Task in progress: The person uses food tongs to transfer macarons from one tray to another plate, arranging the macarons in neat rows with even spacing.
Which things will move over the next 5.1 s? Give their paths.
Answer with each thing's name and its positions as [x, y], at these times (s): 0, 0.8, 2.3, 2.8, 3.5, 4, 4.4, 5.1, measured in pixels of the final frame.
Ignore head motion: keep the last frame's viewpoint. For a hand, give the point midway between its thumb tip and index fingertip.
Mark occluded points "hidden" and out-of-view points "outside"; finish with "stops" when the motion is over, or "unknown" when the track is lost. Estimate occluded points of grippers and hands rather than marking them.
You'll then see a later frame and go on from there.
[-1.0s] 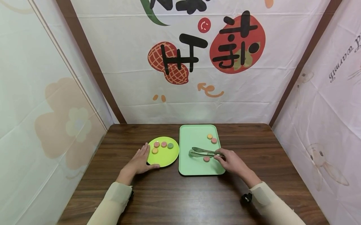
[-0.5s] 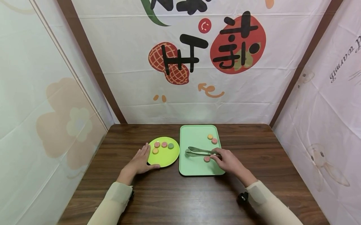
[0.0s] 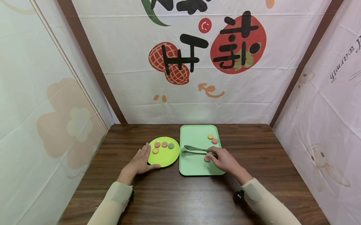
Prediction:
metal food tongs: [197, 151] [190, 149] [178, 149] [176, 150] [176, 150] [176, 150] [175, 150] [178, 148]
green macaron: [183, 149] [176, 148] [164, 149] stops
right hand: [199, 155] [191, 152] [177, 152] [176, 152] [175, 152] [174, 152] [174, 152] [178, 151]

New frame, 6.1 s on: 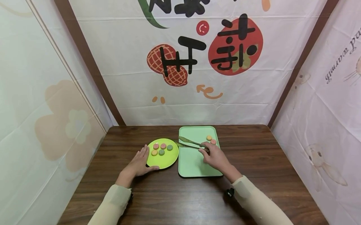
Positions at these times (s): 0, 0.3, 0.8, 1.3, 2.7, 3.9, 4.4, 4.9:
metal food tongs: [192, 144] [197, 143] [204, 141] [211, 141] [223, 143] [223, 147] stops
right hand: [191, 148] [196, 147] [204, 145] [210, 145] [222, 147] [221, 150] stops

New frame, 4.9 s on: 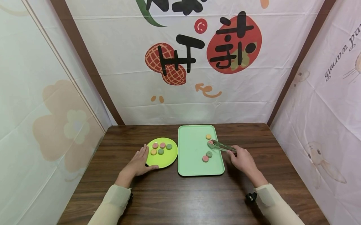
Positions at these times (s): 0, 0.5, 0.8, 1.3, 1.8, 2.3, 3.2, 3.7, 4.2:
metal food tongs: [222, 147] [222, 147] [222, 147] [221, 147] [219, 147] [216, 147] [209, 147] [205, 148] [200, 147]
pink macaron: [211, 142] [210, 142] [210, 143] [209, 143] [208, 143] [204, 143] [196, 144] [191, 144] [186, 145]
right hand: [221, 150] [220, 149] [220, 150] [220, 150] [218, 150] [215, 150] [208, 151] [203, 151] [199, 152]

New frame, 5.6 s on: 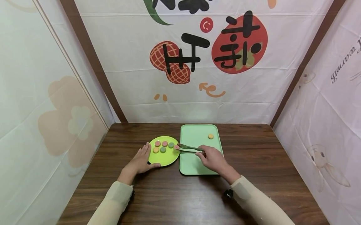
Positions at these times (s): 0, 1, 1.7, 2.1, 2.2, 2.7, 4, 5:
metal food tongs: [190, 149] [184, 149] [183, 149] [183, 149] [183, 149] [184, 149] [197, 145] [208, 143]
right hand: [189, 152] [182, 152] [181, 152] [181, 152] [181, 152] [182, 151] [195, 148] [207, 147]

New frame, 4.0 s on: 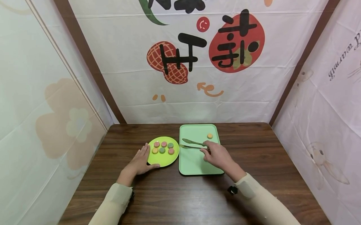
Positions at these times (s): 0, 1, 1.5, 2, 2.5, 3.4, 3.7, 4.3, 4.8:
metal food tongs: [195, 145] [206, 143] [211, 141] [215, 140] [219, 140] stops
right hand: [194, 148] [205, 146] [209, 145] [212, 143] [216, 143] stops

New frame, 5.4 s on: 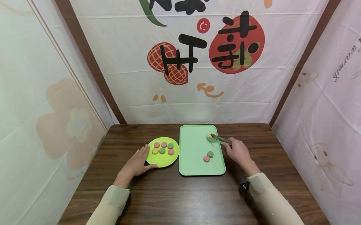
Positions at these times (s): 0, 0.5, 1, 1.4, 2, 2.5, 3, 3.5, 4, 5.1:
metal food tongs: [220, 139] [218, 140] [217, 140] [216, 141] [212, 143] [210, 144] [206, 145] [201, 145] [196, 146] [184, 152]
yellow macaron: [209, 136] [207, 136] [206, 136] [204, 137] [199, 139] [197, 140] [193, 141] [188, 142] [183, 143] [170, 150]
right hand: [218, 142] [216, 143] [215, 144] [214, 144] [211, 146] [209, 147] [205, 147] [200, 149] [196, 149] [184, 155]

